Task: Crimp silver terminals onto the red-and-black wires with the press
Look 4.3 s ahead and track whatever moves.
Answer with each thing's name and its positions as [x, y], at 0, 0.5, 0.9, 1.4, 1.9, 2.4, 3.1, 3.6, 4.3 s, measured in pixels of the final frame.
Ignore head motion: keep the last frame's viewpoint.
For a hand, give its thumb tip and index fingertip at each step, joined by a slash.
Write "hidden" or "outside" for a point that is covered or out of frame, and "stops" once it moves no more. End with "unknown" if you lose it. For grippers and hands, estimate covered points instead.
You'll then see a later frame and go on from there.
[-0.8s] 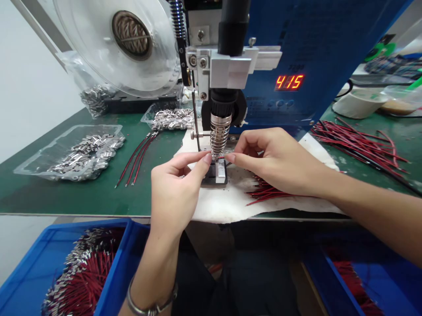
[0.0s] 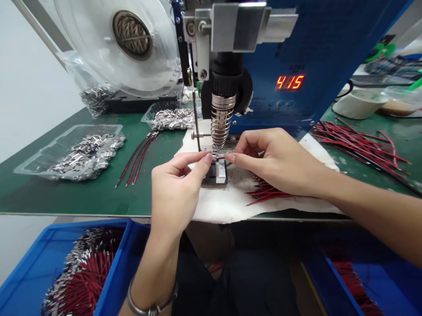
left hand: [214, 157]/[212, 154] [213, 156]/[210, 155] [214, 155]/[210, 159] [214, 155]/[211, 163] [214, 154]/[211, 161] [209, 152]/[204, 159] [211, 160]/[206, 165] stops
right hand: [223, 158]/[238, 166] [218, 158]/[238, 167] [227, 158]/[226, 162] [232, 160]/[226, 167] [233, 161]/[226, 167] [232, 160]/[225, 167] [232, 160]/[226, 168] stops

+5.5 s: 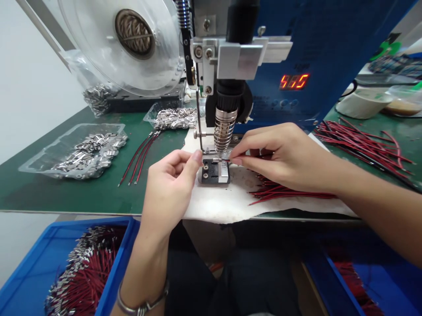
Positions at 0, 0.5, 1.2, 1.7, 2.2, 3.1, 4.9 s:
red-and-black wire: [249, 156] [249, 156] [250, 203] [217, 212] [171, 189] [122, 164] [122, 164]
silver terminal: [216, 161] [216, 160] [193, 159] [228, 158] [185, 147] [139, 135] [139, 135]
left hand: [203, 153]/[200, 170] [199, 153]/[198, 169] [267, 202]/[269, 228] [211, 213]/[209, 239] unknown
right hand: [236, 160]/[229, 167] [238, 158]/[230, 166] [232, 189]/[226, 204] [253, 209]/[244, 213] [320, 194]/[311, 201] [315, 184]/[309, 184] [280, 172]/[273, 176]

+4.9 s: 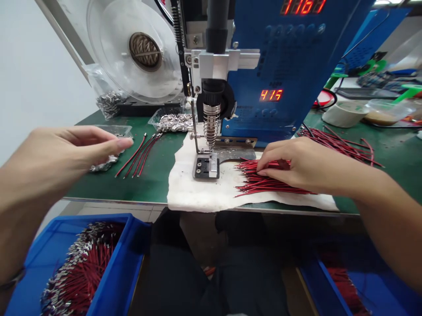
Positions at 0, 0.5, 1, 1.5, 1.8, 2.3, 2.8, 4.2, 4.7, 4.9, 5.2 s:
red-and-black wire: hidden hidden [264, 160] [235, 159] [233, 157] [230, 155] [231, 156] [232, 155] [233, 156] [232, 152] [229, 153]
silver terminal: hidden hidden hidden [187, 135] [198, 150] [202, 151] stops
left hand: [136, 145]/[121, 151] [183, 155]/[150, 176] [179, 144]/[176, 162] [191, 136]/[187, 135] [200, 148]/[196, 148] [202, 149]/[198, 150] stops
right hand: [262, 170]/[258, 174] [264, 171]/[261, 176] [259, 161]/[256, 163] [239, 159]/[243, 165] [225, 157]/[230, 160] [222, 155]/[225, 158] [223, 156]/[225, 159] [226, 156]/[225, 160] [227, 157]/[226, 162] [228, 153]/[225, 158] [226, 153]/[222, 157]

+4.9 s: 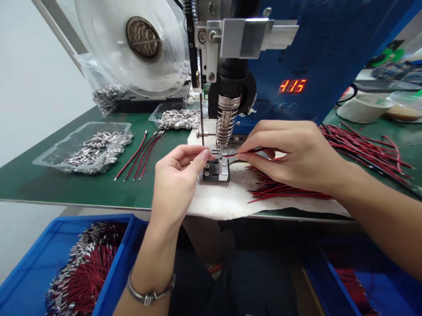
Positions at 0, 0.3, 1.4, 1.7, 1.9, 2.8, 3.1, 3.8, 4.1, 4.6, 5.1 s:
right hand: [242, 155]/[239, 160] [241, 154]/[235, 158] [241, 155]/[237, 160] [238, 154]/[236, 160] [238, 155]/[235, 161] [242, 155]/[238, 160] [243, 156]/[240, 163] [238, 160]/[238, 163] [235, 158]/[237, 166] [233, 157]/[231, 162] [231, 157]/[232, 163]

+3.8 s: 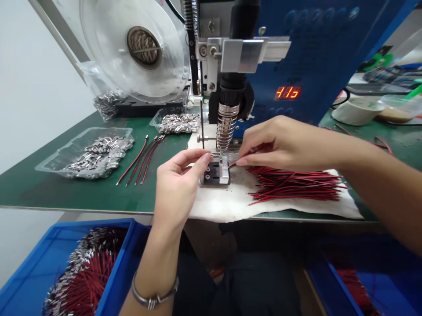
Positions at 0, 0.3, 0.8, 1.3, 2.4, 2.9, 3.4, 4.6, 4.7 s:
right hand: [238, 163]/[238, 166] [235, 161]/[237, 169] [233, 160]/[231, 165] stops

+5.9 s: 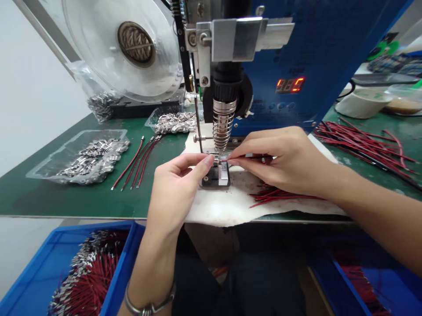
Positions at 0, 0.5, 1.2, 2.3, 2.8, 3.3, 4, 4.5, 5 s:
red-and-black wire: [247, 157] [247, 159] [248, 159] [246, 158] [247, 158] [247, 158] [247, 159] [251, 159] [233, 205]
silver terminal: [216, 161] [216, 162] [217, 162] [215, 163] [215, 163] [215, 163] [216, 163] [217, 165] [182, 171]
left hand: [217, 158]/[211, 162] [216, 164]/[212, 163] [217, 161]/[213, 165] [203, 150]/[202, 176] [203, 150]/[202, 176] [202, 151]/[202, 176] [202, 151]/[202, 176] [202, 148]/[201, 175] [259, 220]/[261, 212]
right hand: [234, 160]/[228, 168] [236, 162]/[229, 170] [238, 163]/[230, 171] [236, 163]/[230, 171] [236, 163]/[229, 170] [236, 163]/[230, 170] [236, 162]/[231, 170] [237, 161]/[233, 169] [218, 201]/[216, 213]

